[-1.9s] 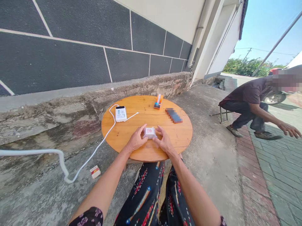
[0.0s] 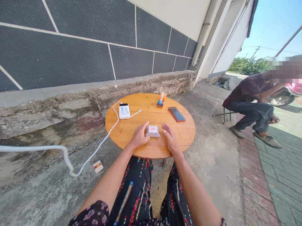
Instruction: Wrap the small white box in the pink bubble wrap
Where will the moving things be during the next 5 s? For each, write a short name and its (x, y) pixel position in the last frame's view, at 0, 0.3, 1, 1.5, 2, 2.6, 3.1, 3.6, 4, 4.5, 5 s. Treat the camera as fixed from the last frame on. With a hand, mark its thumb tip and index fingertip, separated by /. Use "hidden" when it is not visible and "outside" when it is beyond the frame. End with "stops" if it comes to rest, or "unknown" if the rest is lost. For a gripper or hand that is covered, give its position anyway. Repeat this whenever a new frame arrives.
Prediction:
left hand: (147, 136)/(149, 122) (144, 134)/(146, 121) (144, 132)/(146, 126) (143, 132)/(147, 127) (144, 131)/(148, 126) (151, 133)/(150, 122) (149, 134)/(151, 124) (150, 132)/(150, 122) (151, 130)/(151, 123) (151, 131)/(151, 123) (150, 132)/(151, 124)
right hand: (164, 131)/(164, 124) (166, 128)/(164, 126) (163, 130)/(162, 128) (163, 130)/(161, 128) (161, 133)/(160, 127) (156, 135)/(159, 121) (155, 133)/(156, 124) (156, 129)/(154, 125) (155, 126)/(154, 126) (156, 123)/(154, 124) (156, 115)/(156, 118)

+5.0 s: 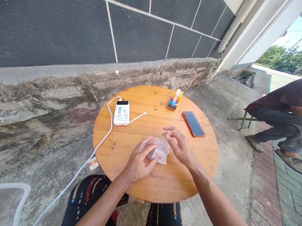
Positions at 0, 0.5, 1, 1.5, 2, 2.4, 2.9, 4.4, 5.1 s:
small white box with red logo: (159, 156) (160, 154) (159, 160) (160, 160) (166, 160) stops
pink bubble wrap sheet: (160, 151) (162, 146) (163, 147) (163, 148) (163, 148) (165, 148) (166, 146) (164, 144) (162, 155)
left hand: (153, 158)/(158, 146) (153, 160)/(158, 144) (155, 163)/(158, 155) (156, 167)/(159, 158) (147, 151)/(149, 147) (160, 130)/(158, 131) (159, 128)/(157, 130) (153, 149)/(150, 130) (153, 182)/(155, 184)
right hand: (168, 136)/(166, 139) (170, 122)/(170, 126) (170, 120)/(170, 123) (173, 119)/(172, 122) (174, 133)/(170, 127) (177, 134)/(174, 125) (182, 136)/(182, 127) (181, 145)/(173, 139) (185, 172)/(175, 161)

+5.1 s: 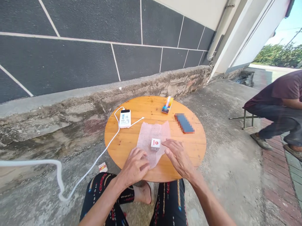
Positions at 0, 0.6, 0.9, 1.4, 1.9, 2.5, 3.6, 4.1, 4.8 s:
small white box with red logo: (155, 144) (155, 144) (156, 144) (184, 143) (188, 146) stops
left hand: (148, 164)/(150, 166) (155, 172)/(157, 172) (155, 173)/(158, 172) (155, 172)/(157, 172) (150, 163)/(154, 162) (148, 156)/(151, 154) (152, 153)/(152, 142) (151, 152)/(152, 141) (150, 156)/(150, 143)
right hand: (167, 150)/(161, 145) (171, 158)/(168, 157) (160, 150)/(157, 138) (186, 147)/(183, 136) (178, 155)/(173, 149) (166, 156)/(162, 152) (161, 162)/(158, 151) (170, 156)/(167, 153) (162, 146)/(159, 140)

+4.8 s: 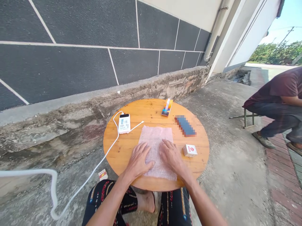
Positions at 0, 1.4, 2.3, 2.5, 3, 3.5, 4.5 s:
small white box with red logo: (190, 151) (189, 151) (156, 149) stops
pink bubble wrap sheet: (157, 151) (157, 151) (157, 151) (157, 151) (157, 151) (157, 151) (156, 142)
left hand: (151, 162)/(151, 148) (147, 171)/(147, 156) (146, 170)/(147, 160) (146, 170)/(147, 160) (145, 170)/(146, 159) (143, 174)/(147, 167) (149, 151)/(150, 151)
right hand: (164, 151)/(161, 145) (187, 155)/(190, 145) (157, 154)/(156, 142) (157, 154)/(156, 142) (163, 159)/(161, 153) (163, 177)/(161, 179) (173, 159)/(173, 149)

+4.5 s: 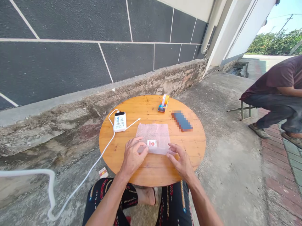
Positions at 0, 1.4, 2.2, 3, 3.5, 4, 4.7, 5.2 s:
small white box with red logo: (151, 144) (153, 147) (153, 147) (153, 147) (153, 147) (153, 150) stops
pink bubble wrap sheet: (153, 139) (154, 147) (155, 142) (155, 140) (154, 147) (154, 155) (154, 146) (153, 144)
left hand: (145, 148)/(146, 148) (145, 158)/(146, 161) (148, 144)/(149, 147) (148, 144)/(149, 137) (141, 162)/(148, 162) (142, 172)/(147, 171) (147, 158)/(148, 160) (148, 149)/(149, 150)
right hand: (170, 154)/(170, 145) (159, 150)/(155, 140) (170, 145)/(172, 138) (158, 151)/(152, 147) (176, 143)/(174, 138) (158, 154)/(153, 142) (166, 151)/(163, 141) (168, 149)/(168, 141)

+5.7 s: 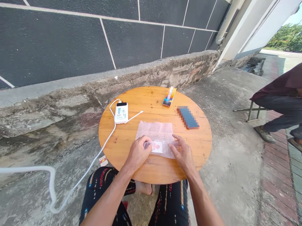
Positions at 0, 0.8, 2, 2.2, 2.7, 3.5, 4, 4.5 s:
left hand: (150, 145)/(151, 145) (150, 146)/(151, 146) (139, 151)/(138, 158) (139, 149)/(137, 156) (142, 148)/(140, 150) (156, 152)/(160, 148) (157, 154)/(160, 149) (136, 158)/(134, 150)
right hand: (171, 144)/(173, 136) (160, 153)/(152, 148) (159, 151)/(154, 149) (159, 151)/(154, 149) (159, 152)/(154, 149) (184, 148)/(180, 142) (178, 149)/(171, 143) (162, 151)/(154, 147)

